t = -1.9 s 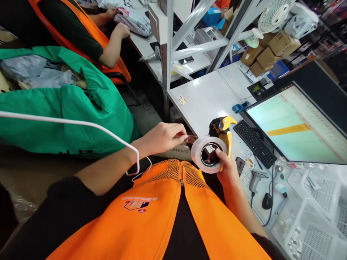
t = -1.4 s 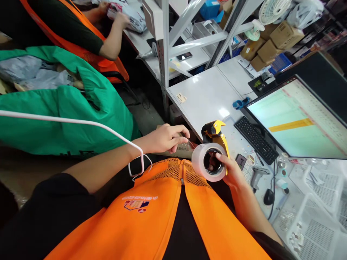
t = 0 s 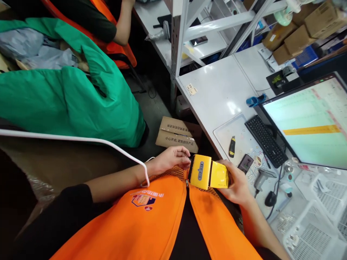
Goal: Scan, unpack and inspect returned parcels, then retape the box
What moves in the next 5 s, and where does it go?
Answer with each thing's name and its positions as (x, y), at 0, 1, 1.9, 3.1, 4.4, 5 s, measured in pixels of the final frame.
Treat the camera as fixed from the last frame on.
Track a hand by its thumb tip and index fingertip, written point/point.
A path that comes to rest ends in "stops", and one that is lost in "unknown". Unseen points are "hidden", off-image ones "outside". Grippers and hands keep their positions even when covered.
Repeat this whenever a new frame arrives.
yellow tape dispenser with clear tape roll: (209, 173) (183, 139) (169, 129) (164, 126) stops
left hand: (193, 162)/(188, 158) (160, 125)/(161, 124) (149, 118)/(150, 118) (148, 117)/(150, 116) (159, 119)/(159, 116) (172, 116)/(171, 115)
right hand: (214, 182)/(214, 165) (184, 144)/(187, 138) (170, 133)/(173, 129) (165, 129)/(168, 126) (166, 131)/(167, 127) (168, 132)/(167, 128)

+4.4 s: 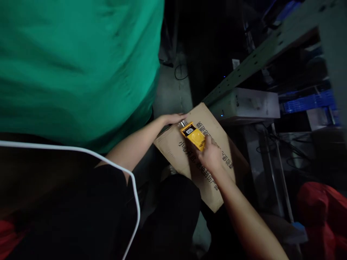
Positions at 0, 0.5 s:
yellow tape dispenser with clear tape roll: (194, 135) (198, 141)
left hand: (189, 116)/(187, 111) (214, 120)/(209, 118)
right hand: (198, 148)/(203, 140) (202, 154)/(204, 144)

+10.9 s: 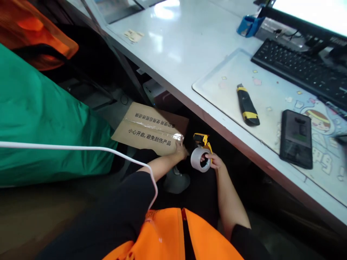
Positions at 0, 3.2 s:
yellow tape dispenser with clear tape roll: (201, 152) (198, 47)
brown cardboard box with Chinese print: (151, 129) (139, 130)
left hand: (190, 154)/(189, 148) (91, 136)/(96, 137)
right hand: (205, 157)/(205, 156) (170, 121)/(177, 123)

